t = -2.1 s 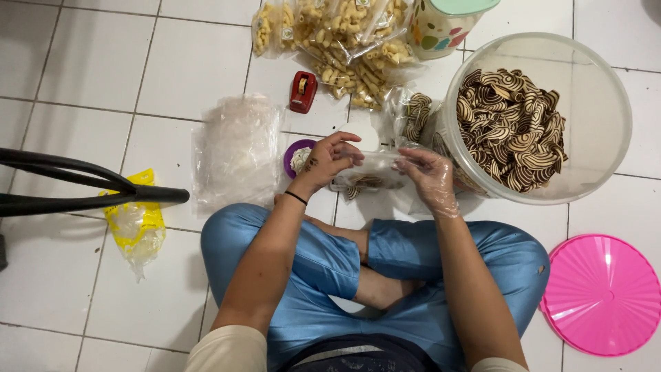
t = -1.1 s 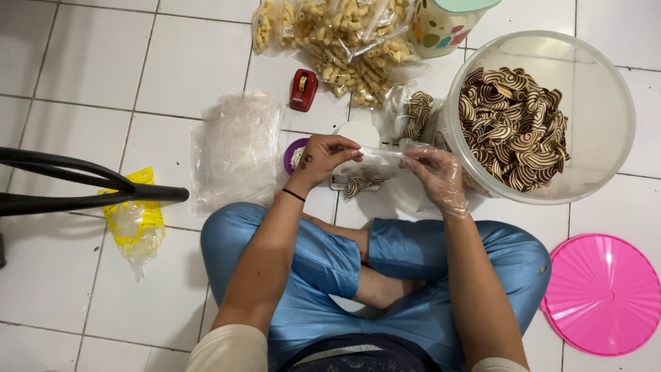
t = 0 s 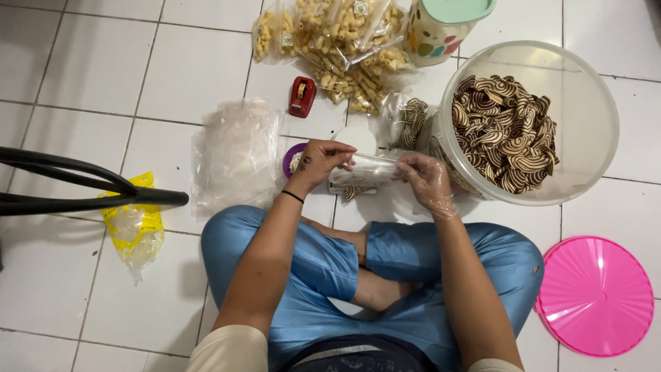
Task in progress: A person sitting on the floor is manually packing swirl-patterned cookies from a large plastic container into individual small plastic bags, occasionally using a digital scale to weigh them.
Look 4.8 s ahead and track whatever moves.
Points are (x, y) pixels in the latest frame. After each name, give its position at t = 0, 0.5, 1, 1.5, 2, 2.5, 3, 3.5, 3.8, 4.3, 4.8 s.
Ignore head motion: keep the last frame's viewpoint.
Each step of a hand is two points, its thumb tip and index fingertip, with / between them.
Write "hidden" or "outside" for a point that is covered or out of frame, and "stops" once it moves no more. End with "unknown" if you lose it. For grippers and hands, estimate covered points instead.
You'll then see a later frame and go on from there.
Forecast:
small clear bag of swirl cookies: (367, 177) (367, 177) (368, 178) (369, 177) (367, 176) (369, 177) (368, 176) (369, 177) (369, 178) (364, 190) (361, 184)
left hand: (350, 157)/(355, 149) (351, 156)/(354, 147) (351, 156)/(357, 151) (354, 162)/(357, 150) (348, 155)/(358, 151) (353, 160)/(358, 153) (354, 160)/(356, 147) (350, 157)/(358, 154) (354, 166)/(358, 157) (365, 183)/(367, 183) (312, 128)/(311, 129)
right hand: (398, 166)/(398, 161) (395, 168)/(397, 159) (394, 164)/(394, 159) (394, 167)/(397, 153) (396, 167)/(393, 161) (394, 164)/(394, 158) (393, 168)/(396, 153) (398, 167)/(394, 163) (389, 172)/(392, 157) (369, 187)/(370, 181) (376, 176)/(377, 173)

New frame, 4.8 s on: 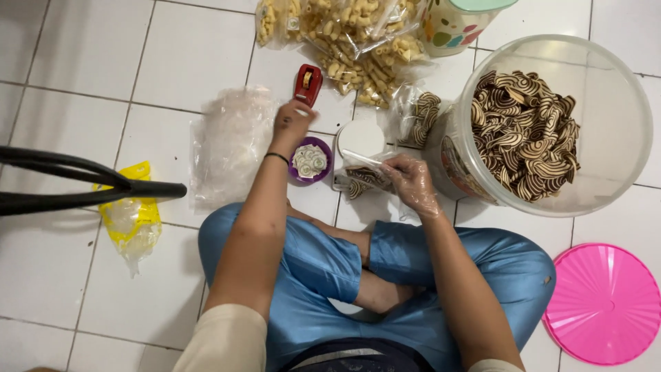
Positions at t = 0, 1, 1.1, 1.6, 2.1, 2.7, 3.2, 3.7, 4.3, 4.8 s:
small clear bag of swirl cookies: (365, 177) (363, 157) (361, 158) (368, 165) (384, 190) (383, 189) (384, 189) (384, 188) (389, 189) (391, 190)
left hand: (315, 115)/(313, 115) (305, 111)/(304, 111) (303, 114)/(304, 114) (315, 96)/(320, 89) (360, 161)/(354, 127) (368, 171)/(367, 142) (370, 169)/(369, 143) (369, 170)/(368, 142) (372, 171)/(371, 143) (376, 168)/(360, 156)

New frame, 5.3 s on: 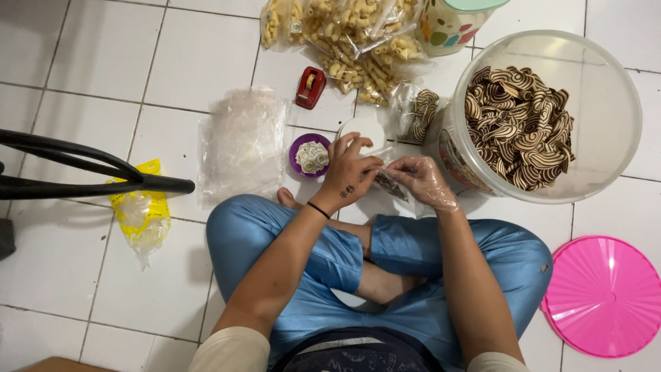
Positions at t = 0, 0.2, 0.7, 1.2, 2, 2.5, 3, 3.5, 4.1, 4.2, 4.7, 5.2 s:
small clear bag of swirl cookies: (387, 179) (383, 180) (378, 176) (377, 170) (410, 162) (393, 185) (393, 185) (384, 203) (443, 51) (430, 62) (430, 82) (431, 83)
left hand: (376, 169)/(379, 166) (375, 172)/(376, 172) (373, 172)/(373, 175) (362, 155)/(361, 163) (400, 125)/(404, 125) (395, 119)/(397, 131) (367, 175)/(363, 175) (365, 195)/(362, 192) (409, 63)/(405, 67) (409, 69)/(407, 77) (407, 83)/(408, 89) (410, 90)/(412, 102)
right hand: (389, 176)/(388, 173) (388, 177)/(388, 172) (380, 180)/(379, 171) (396, 163)/(396, 159) (395, 165)/(398, 167) (388, 182)/(392, 156) (395, 182)/(394, 165) (399, 188)/(397, 166) (391, 178)/(398, 161) (391, 175)/(395, 164) (386, 161)/(401, 145) (394, 139)/(410, 126)

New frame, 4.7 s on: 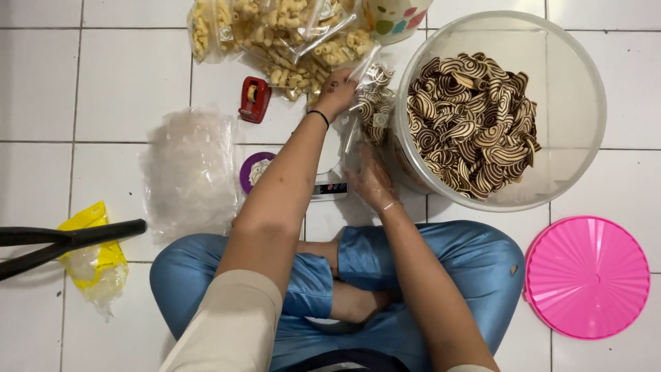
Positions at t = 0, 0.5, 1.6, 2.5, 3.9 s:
empty clear plastic bag: hidden hidden hidden (182, 169) (240, 158)
left hand: (354, 78)/(358, 84) (360, 85)/(364, 97) (284, 169)/(284, 160) (225, 115)/(233, 120) (222, 121)/(199, 129)
right hand: (342, 168)/(356, 147) (350, 139)/(367, 121) (341, 170)/(341, 158) (236, 188)/(230, 177) (250, 155)/(246, 155)

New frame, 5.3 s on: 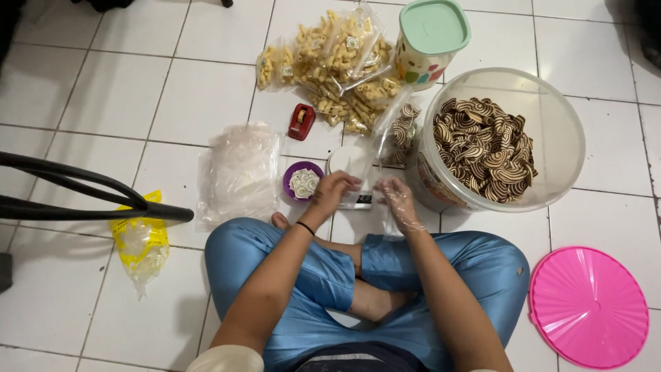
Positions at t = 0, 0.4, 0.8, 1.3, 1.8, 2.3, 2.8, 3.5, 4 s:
left hand: (346, 183)/(354, 183) (331, 173)/(334, 179) (335, 172)/(320, 158) (350, 181)/(353, 192) (356, 181)/(355, 195) (324, 169)/(327, 174) (348, 182)/(352, 193) (350, 172)/(352, 196) (351, 187)/(346, 197)
right hand: (380, 181)/(379, 183) (373, 189)/(373, 186) (379, 184)/(385, 187) (348, 204)/(352, 195) (364, 193)/(366, 193) (382, 181)/(386, 177) (350, 209)/(354, 199) (373, 186)/(371, 187) (376, 188)/(385, 177)

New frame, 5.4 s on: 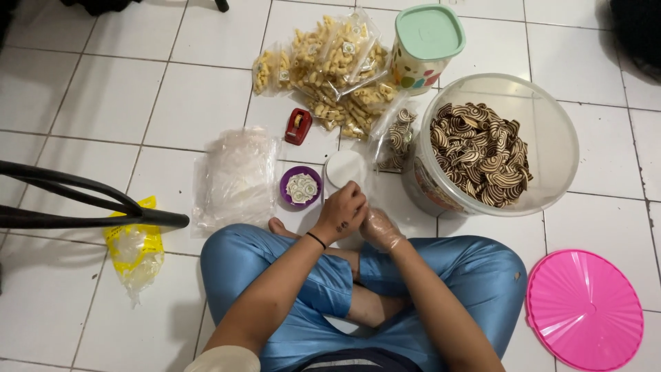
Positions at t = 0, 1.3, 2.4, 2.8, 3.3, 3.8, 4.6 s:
empty clear plastic bag: (364, 199) (353, 210) (358, 216) (357, 216) (361, 209) (381, 202) (374, 193)
left hand: (366, 203)/(355, 211) (347, 187)/(347, 198) (340, 192)/(341, 204) (345, 191)/(341, 205) (350, 193)/(351, 199) (342, 181)/(346, 186) (345, 183)/(346, 185)
right hand: (363, 224)/(358, 216) (365, 220)/(356, 200) (361, 215)/(356, 197) (354, 225)/(352, 201) (364, 208)/(357, 193) (387, 211)/(379, 191) (396, 178)/(390, 169)

